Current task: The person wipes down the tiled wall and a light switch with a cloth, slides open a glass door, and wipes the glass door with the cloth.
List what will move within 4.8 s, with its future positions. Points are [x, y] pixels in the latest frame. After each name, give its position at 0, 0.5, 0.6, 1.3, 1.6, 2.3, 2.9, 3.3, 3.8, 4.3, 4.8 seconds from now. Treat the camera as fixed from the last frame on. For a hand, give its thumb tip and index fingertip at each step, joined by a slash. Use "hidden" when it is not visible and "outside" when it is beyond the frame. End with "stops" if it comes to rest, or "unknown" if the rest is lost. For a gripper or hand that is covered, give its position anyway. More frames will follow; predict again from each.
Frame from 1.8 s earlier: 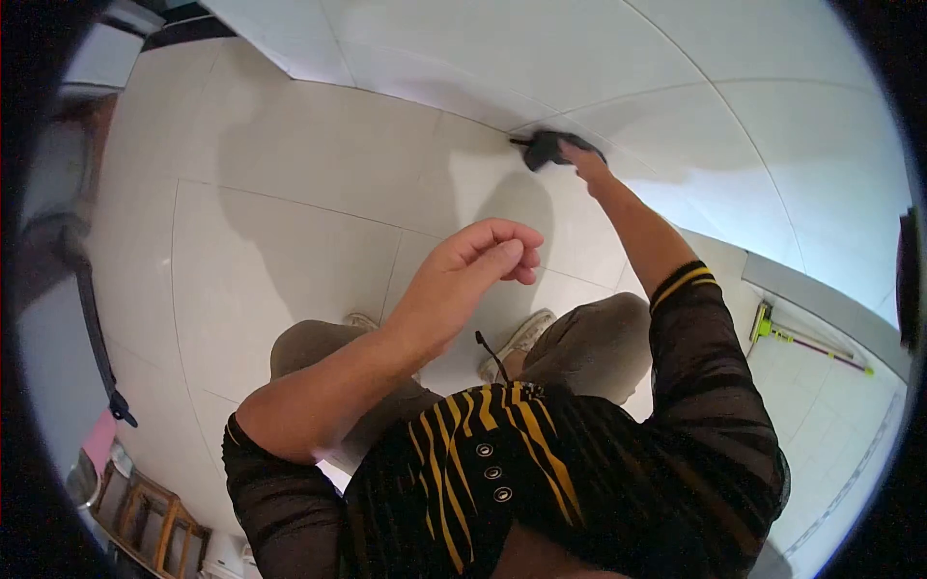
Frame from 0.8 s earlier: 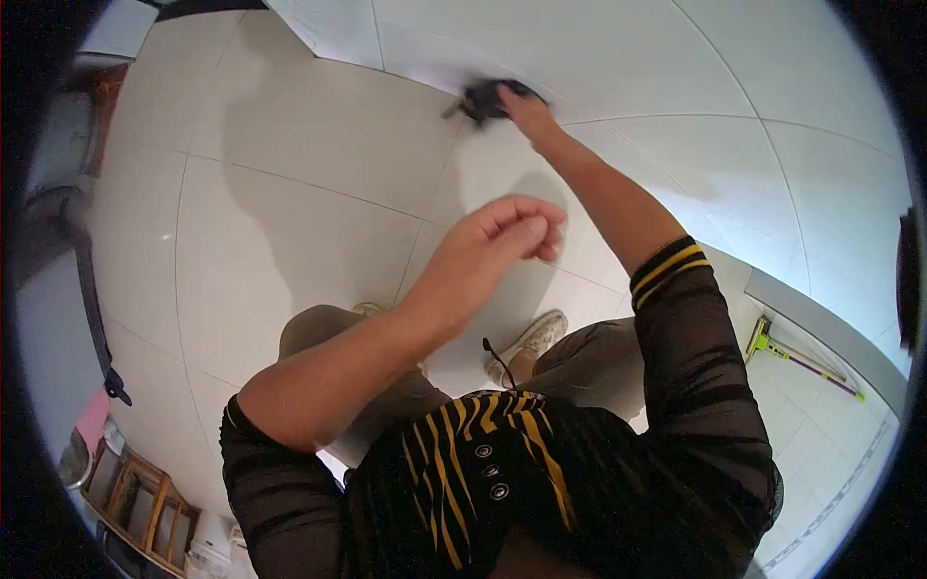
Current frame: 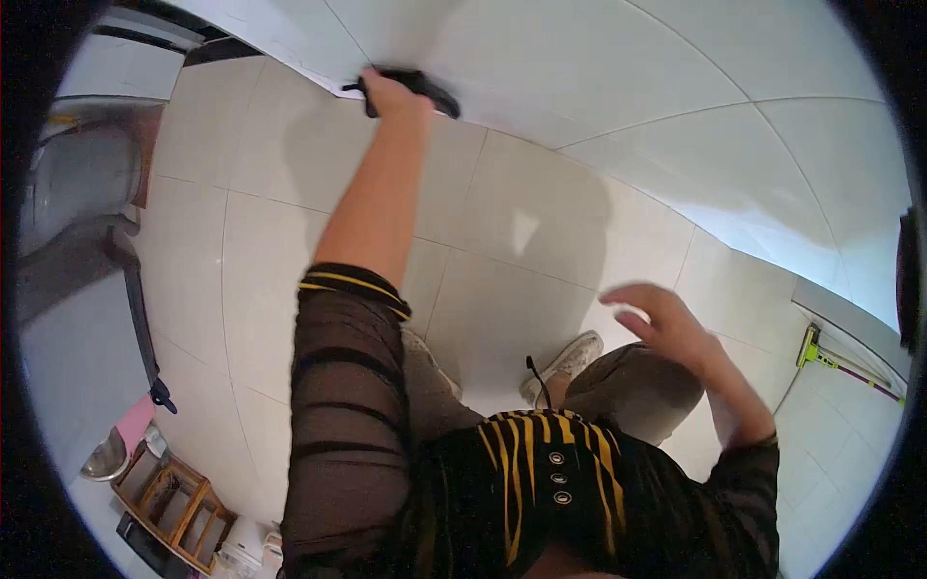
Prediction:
dark gray and yellow cloth: [406, 87] [448, 112] [515, 128] [624, 116] [756, 150] [690, 121] [684, 171] [713, 211] [590, 152] [693, 214] [563, 153]
left hand: [365, 63]/[386, 48] [415, 88]/[435, 81] [478, 106]/[498, 100] [569, 114]/[588, 118] [579, 230]/[592, 226] [571, 217]/[579, 215] [559, 204]/[567, 202] [524, 204]/[526, 198] [559, 216]/[559, 209] [583, 307]/[588, 278] [555, 260]/[556, 242]
right hand: [620, 312]/[608, 296] [642, 339]/[633, 323] [636, 337]/[628, 321] [660, 121]/[635, 126] [815, 185]/[776, 160] [755, 124]/[708, 113] [711, 169]/[692, 174] [747, 209]/[729, 204] [612, 147]/[601, 153] [705, 207]/[696, 206] [592, 154]/[585, 153]

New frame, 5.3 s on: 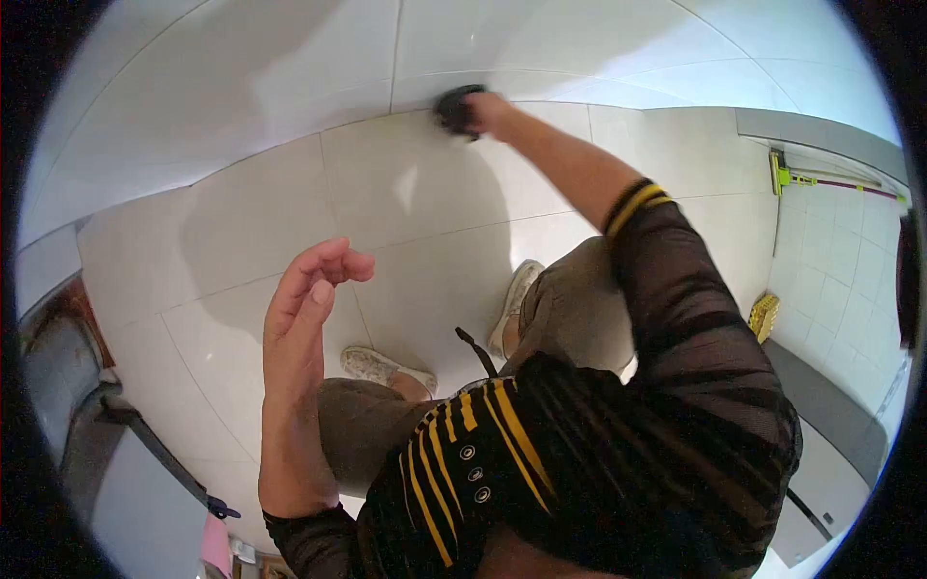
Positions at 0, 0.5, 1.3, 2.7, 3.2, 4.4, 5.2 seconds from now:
dark gray and yellow cloth: [458, 110] [474, 118] [557, 101] hidden hidden hidden hidden
left hand: [326, 283]/[343, 242] [337, 250]/[345, 227] [389, 258]/[392, 234] [385, 293]/[385, 268] [380, 293]/[379, 268] [396, 320]/[394, 291] [382, 313]/[378, 281]
right hand: [461, 98]/[454, 100] [498, 99]/[493, 97] [586, 87]/[576, 86] unknown

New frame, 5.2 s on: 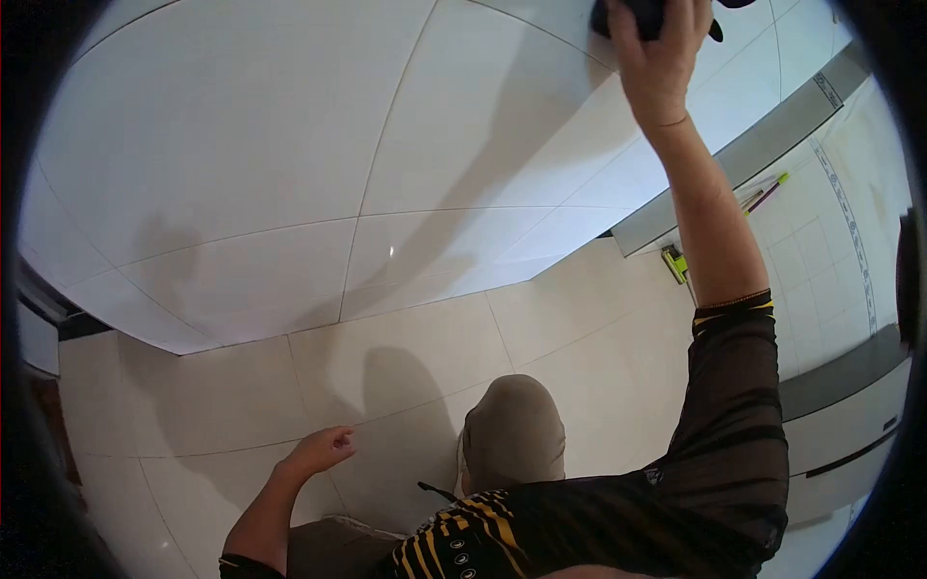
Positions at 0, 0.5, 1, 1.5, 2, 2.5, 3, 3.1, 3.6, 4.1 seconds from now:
dark gray and yellow cloth: [649, 14] [649, 21] [604, 21] [635, 18] [616, 84] [600, 130] [696, 163] [690, 169] [682, 172] [679, 171]
right hand: [607, 13]/outside [597, 17]/outside [587, 44]/[594, 1] [613, 28]/outside [681, 28]/outside [576, 166]/[593, 131] [691, 152]/[707, 151] [698, 153]/[708, 154] [695, 147]/[692, 149] [693, 143]/[688, 144]

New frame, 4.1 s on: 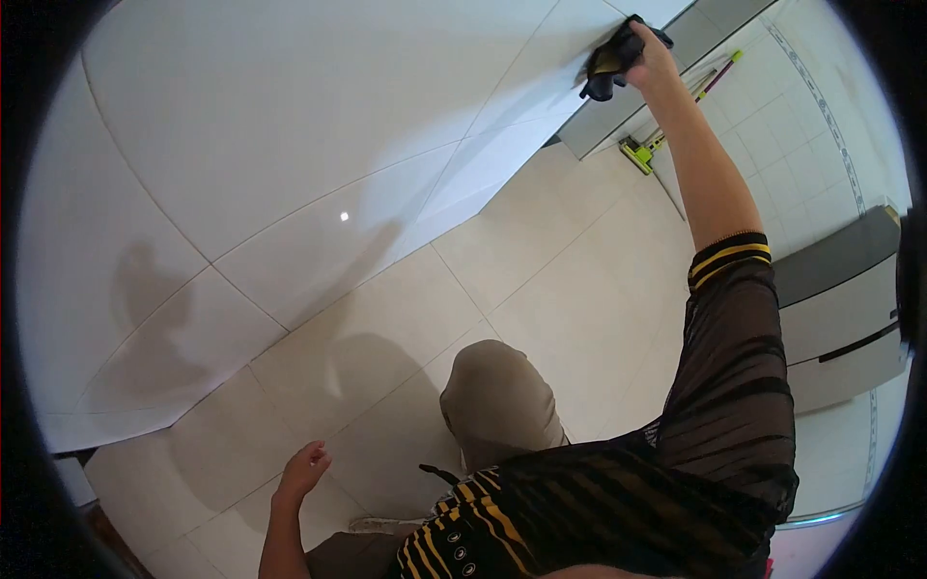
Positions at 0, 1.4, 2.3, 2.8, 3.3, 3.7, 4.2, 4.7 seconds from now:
dark gray and yellow cloth: [617, 56] [628, 56] [546, 126] [487, 185] [376, 259] [557, 126] [504, 183] [411, 246]
left hand: [331, 461]/[322, 444] [329, 469]/[321, 456] [321, 459]/[315, 446] [292, 477]/[282, 461] [344, 482]/[336, 461] [332, 471]/[323, 450] [323, 480]/[313, 461] [321, 470]/[312, 453]
right hand: [628, 20]/[622, 23] [634, 44]/[644, 40] [555, 109]/[559, 105] [488, 173]/[490, 165] [391, 241]/[391, 235] [567, 112]/[569, 108] [517, 161]/[506, 156] [429, 217]/[421, 218]

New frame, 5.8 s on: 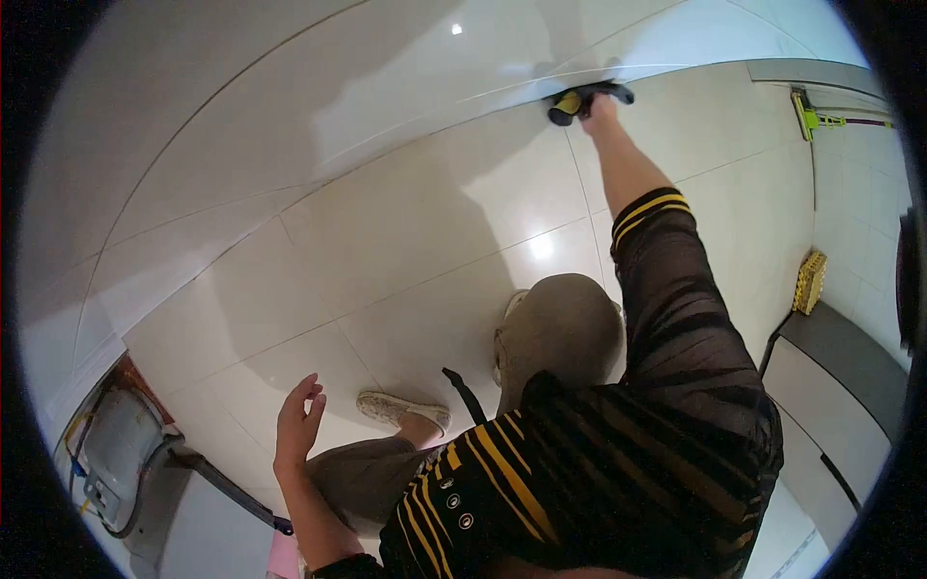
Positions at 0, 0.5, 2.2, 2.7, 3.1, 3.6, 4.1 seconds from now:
dark gray and yellow cloth: [582, 100] [373, 165] [344, 170] [292, 172] [321, 179] [266, 335] [218, 228]
left hand: [321, 398]/[313, 376] [343, 386]/[337, 357] [345, 470]/[333, 441] [331, 458]/[318, 427] [322, 450]/[312, 418] [221, 361]/[236, 337] [169, 278]/[196, 241]
right hand: [597, 83]/[594, 76] [377, 153]/[377, 152] [328, 174]/[336, 170] [263, 187]/[269, 191] [297, 189]/[309, 191] [286, 431]/[265, 428] [373, 447]/[363, 440]

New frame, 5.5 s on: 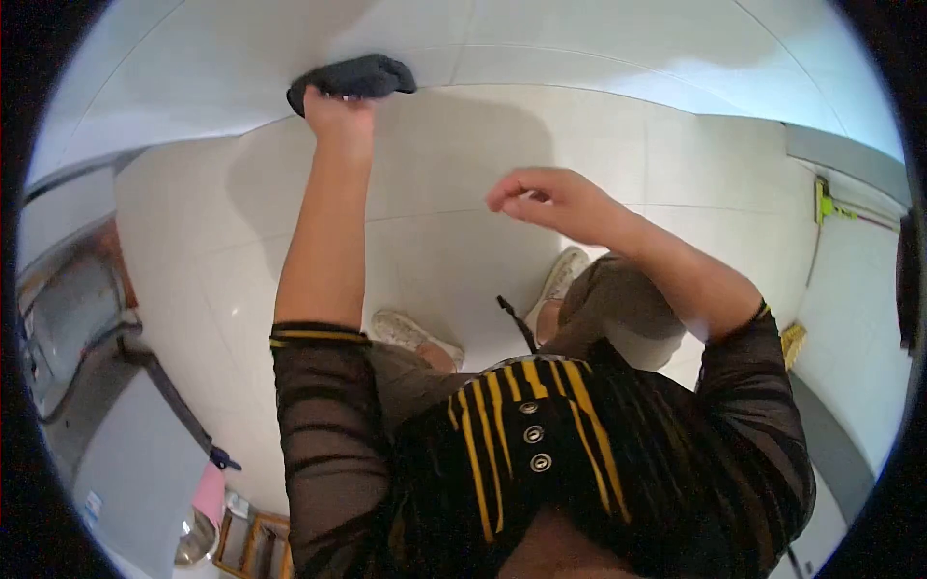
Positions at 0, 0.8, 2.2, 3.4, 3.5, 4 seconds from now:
dark gray and yellow cloth: [350, 80] [480, 115] [448, 111] [369, 128] [344, 128] [304, 135]
left hand: [304, 81]/[319, 62] [384, 130]/[373, 123] [416, 236]/[425, 203] [407, 149]/[401, 121] [373, 149]/[368, 122] [365, 141]/[344, 119]
right hand: [510, 203]/[499, 199] [534, 135]/[538, 115] [471, 138]/[455, 116] [515, 148]/[487, 117] [515, 149]/[487, 117] [512, 155]/[491, 119]

